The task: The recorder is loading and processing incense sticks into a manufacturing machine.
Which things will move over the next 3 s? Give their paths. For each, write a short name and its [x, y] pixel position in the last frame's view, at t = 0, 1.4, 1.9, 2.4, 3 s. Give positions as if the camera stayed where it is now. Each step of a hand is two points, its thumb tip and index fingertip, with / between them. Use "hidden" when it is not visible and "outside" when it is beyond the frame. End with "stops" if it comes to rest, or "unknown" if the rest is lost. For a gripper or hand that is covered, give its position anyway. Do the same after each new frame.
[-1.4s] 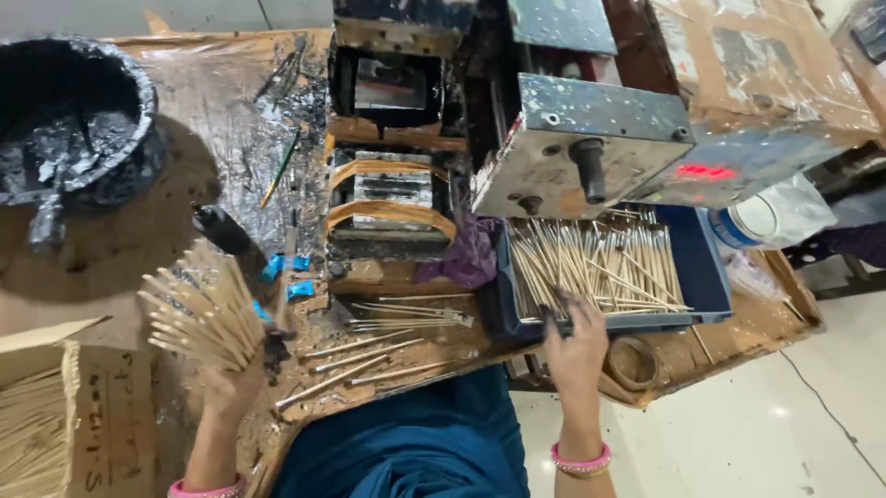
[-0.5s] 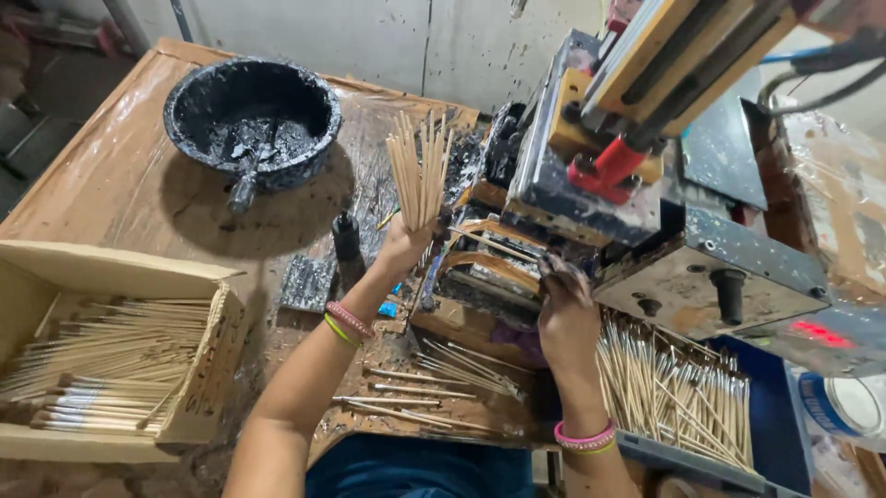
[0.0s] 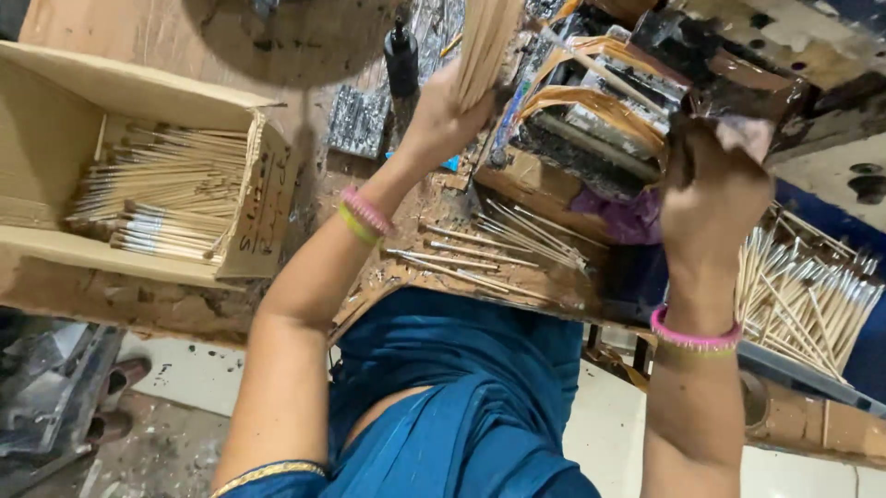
bundle of wooden sticks: [485, 48] [447, 121] outside outside outside
metal-tipped wooden stick: hidden [558, 217] [609, 68] [559, 81] [603, 70]
left hand: [491, 99]/[496, 82] [467, 187]/[479, 159] [518, 24]/[525, 23] [422, 36]/[440, 37] [516, 28]/[511, 30]
right hand: [678, 155]/[676, 140] [633, 252]/[631, 239] [681, 137]/[673, 88] [677, 184]/[694, 124] [670, 161]/[680, 111]

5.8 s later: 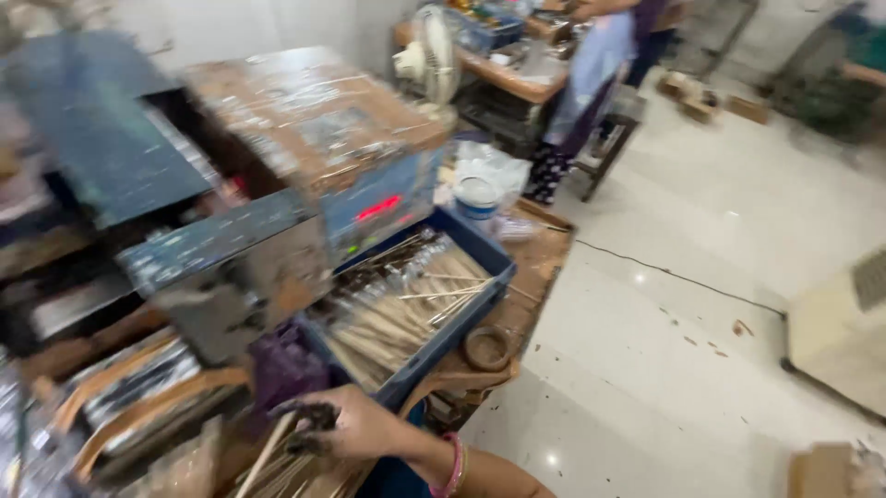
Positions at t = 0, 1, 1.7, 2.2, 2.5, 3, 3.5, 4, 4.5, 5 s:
bundle of wooden sticks: [187, 470] [2, 367] outside outside outside outside outside [30, 479] outside outside
metal-tipped wooden stick: [266, 454] [174, 345] hidden hidden hidden hidden hidden hidden hidden hidden
metal-tipped wooden stick: hidden hidden hidden [145, 374] [161, 347] [163, 345] hidden hidden hidden hidden
metal-tipped wooden stick: hidden hidden hidden hidden hidden hidden hidden [194, 424] [157, 346] [227, 362]
left hand: outside/[245, 471] [84, 378]/[89, 373] outside [43, 419]/[60, 417] [89, 379]/[94, 373] [83, 398]/[96, 394] outside [104, 487]/[103, 469] [85, 372]/[89, 373] [81, 472]/[89, 456]
right hand: [308, 425]/[298, 403] [240, 326]/[223, 317] [405, 362]/[402, 343] [241, 362]/[199, 352] [249, 337]/[213, 322] [235, 326]/[228, 318] [383, 361]/[381, 338] [262, 381]/[228, 380] [232, 336]/[205, 326] [305, 349]/[292, 336]

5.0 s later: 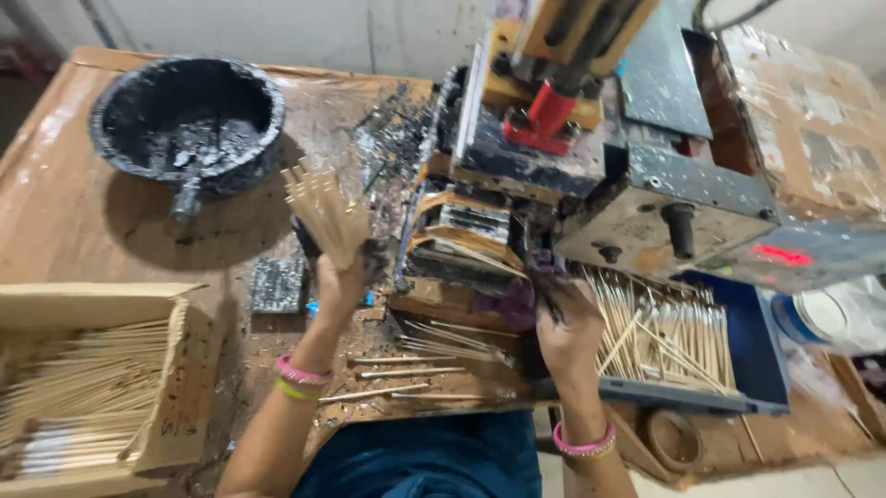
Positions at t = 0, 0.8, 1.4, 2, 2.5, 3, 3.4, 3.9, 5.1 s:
bundle of wooden sticks: [330, 214] [359, 168] [364, 148] [252, 329] [371, 180] [368, 146] [351, 158] [334, 303] [372, 151]
metal-tipped wooden stick: hidden hidden hidden hidden [458, 244] [458, 207] [467, 202] hidden hidden
left hand: [358, 251]/[366, 245] [385, 218]/[391, 215] [389, 200]/[393, 195] [302, 342]/[307, 342] [385, 228]/[392, 226] [396, 187]/[402, 187] [380, 203]/[381, 221] [356, 330]/[359, 333] [391, 188]/[399, 198]
right hand: [548, 297]/[548, 280] [516, 269]/[500, 243] [527, 246]/[524, 232] [588, 351]/[602, 325] [517, 274]/[501, 249] [518, 242]/[507, 218] [520, 233]/[513, 222] [571, 361]/[577, 336] [519, 235]/[511, 223]

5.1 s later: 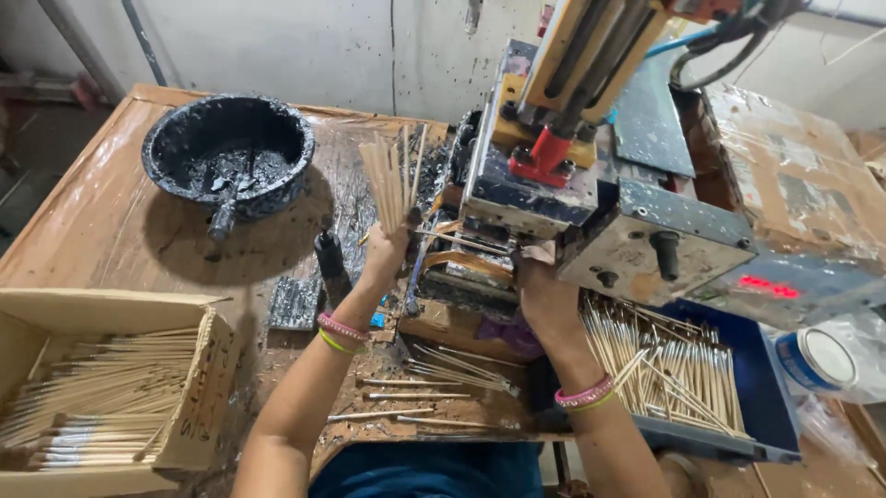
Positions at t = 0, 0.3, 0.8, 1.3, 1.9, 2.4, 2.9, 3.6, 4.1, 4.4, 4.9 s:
bundle of wooden sticks: [390, 184] [327, 255] [410, 292] [387, 182] [384, 197] [300, 355] [364, 205] [380, 192] [324, 296] [454, 331] [391, 187]
metal-tipped wooden stick: [465, 242] [551, 308] hidden hidden hidden hidden hidden hidden hidden hidden hidden
metal-tipped wooden stick: hidden hidden [479, 333] [461, 241] [460, 247] hidden hidden hidden hidden hidden hidden
metal-tipped wooden stick: hidden hidden hidden hidden hidden hidden [448, 264] [462, 246] hidden hidden hidden
metal-tipped wooden stick: hidden hidden hidden hidden hidden hidden hidden hidden hidden [494, 355] [461, 244]
left hand: [405, 219]/[412, 229] [350, 290]/[357, 284] [408, 322]/[415, 318] [412, 220]/[422, 212] [400, 239]/[406, 240] [335, 366]/[340, 357] [383, 247]/[385, 258] [401, 231]/[408, 235] [359, 329]/[367, 326] [431, 360]/[428, 367] [406, 230]/[410, 234]
right hand: [524, 268]/[517, 256] [583, 360]/[586, 343] [531, 345]/[529, 330] [516, 280]/[508, 255] [510, 270]/[504, 258] [575, 395]/[585, 380] [508, 296]/[495, 274] [517, 269]/[511, 256] [598, 398]/[604, 377] [534, 358]/[532, 345] [513, 274]/[500, 251]

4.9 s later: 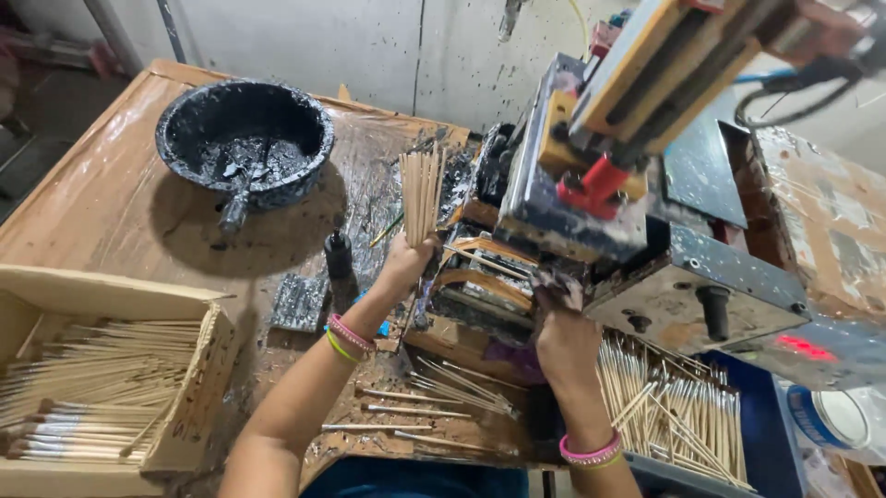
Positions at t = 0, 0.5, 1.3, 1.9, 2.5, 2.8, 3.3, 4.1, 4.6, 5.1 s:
bundle of wooden sticks: [421, 196] [419, 207] [417, 327] [417, 188] [348, 256] [411, 350] [408, 201] [411, 227] [414, 344] [401, 204]
metal-tipped wooden stick: hidden hidden [495, 367] [495, 257] [571, 334] hidden hidden hidden hidden hidden
metal-tipped wooden stick: hidden hidden hidden hidden hidden [466, 349] [482, 267] [498, 265] hidden hidden
metal-tipped wooden stick: hidden hidden hidden hidden hidden hidden hidden hidden [473, 338] [484, 274]
left hand: [431, 242]/[435, 246] [429, 252]/[431, 261] [415, 354]/[421, 347] [442, 233]/[445, 238] [365, 295]/[371, 291] [420, 370]/[427, 366] [421, 251]/[422, 261] [428, 259]/[439, 260] [422, 358]/[430, 354] [416, 250]/[418, 262]
right hand: [544, 304]/[532, 278] [543, 296]/[544, 285] [545, 383]/[540, 368] [552, 301]/[544, 272] [604, 393]/[609, 373] [585, 422]/[593, 406] [545, 316]/[531, 287] [561, 299]/[557, 289] [597, 423]/[606, 401] [547, 320]/[531, 289]

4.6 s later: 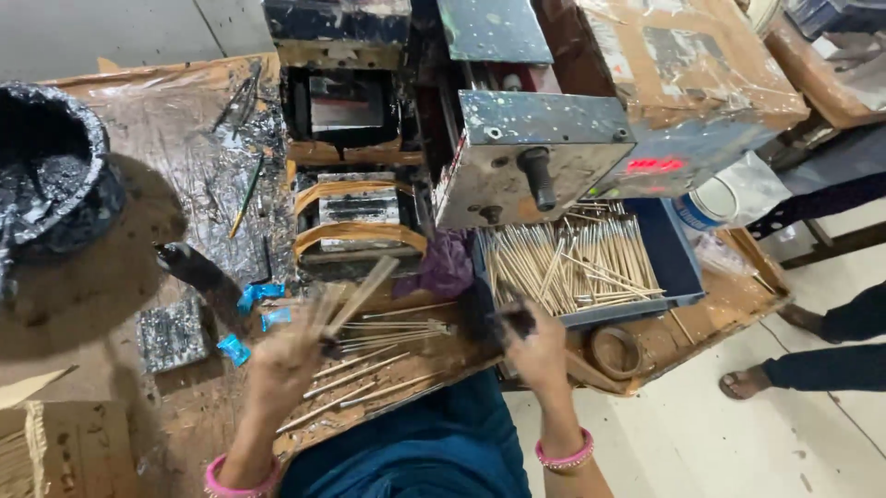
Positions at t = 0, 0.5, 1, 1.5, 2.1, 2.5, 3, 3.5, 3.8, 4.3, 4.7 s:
bundle of wooden sticks: [298, 332] [204, 190] [234, 165] [229, 372] [262, 293] [233, 168] [224, 175] [240, 351] [316, 295] [240, 166] [218, 168]
metal-tipped wooden stick: [360, 296] [334, 229] [330, 206] [456, 263] hidden hidden hidden hidden hidden hidden hidden
metal-tipped wooden stick: hidden hidden hidden hidden [371, 303] [347, 205] [352, 204] hidden hidden hidden hidden
metal-tipped wooden stick: hidden hidden hidden hidden hidden hidden hidden [328, 302] [396, 317] [348, 205] [344, 204]
left hand: [314, 341]/[321, 333] [254, 233]/[263, 245] [276, 204]/[287, 212] [249, 381]/[247, 363] [290, 322]/[296, 322] [283, 203]/[292, 206] [276, 217]/[287, 231] [290, 347]/[292, 351] [322, 327]/[333, 323] [281, 201]/[294, 205] [272, 206]/[285, 215]
right hand: [504, 318]/[506, 295] [412, 250]/[380, 227] [411, 230]/[392, 204] [507, 306]/[506, 285] [438, 294]/[426, 284] [413, 227]/[396, 205] [416, 220]/[408, 212] [503, 323]/[504, 302] [454, 309]/[443, 296] [416, 232]/[395, 206] [411, 223]/[402, 208]

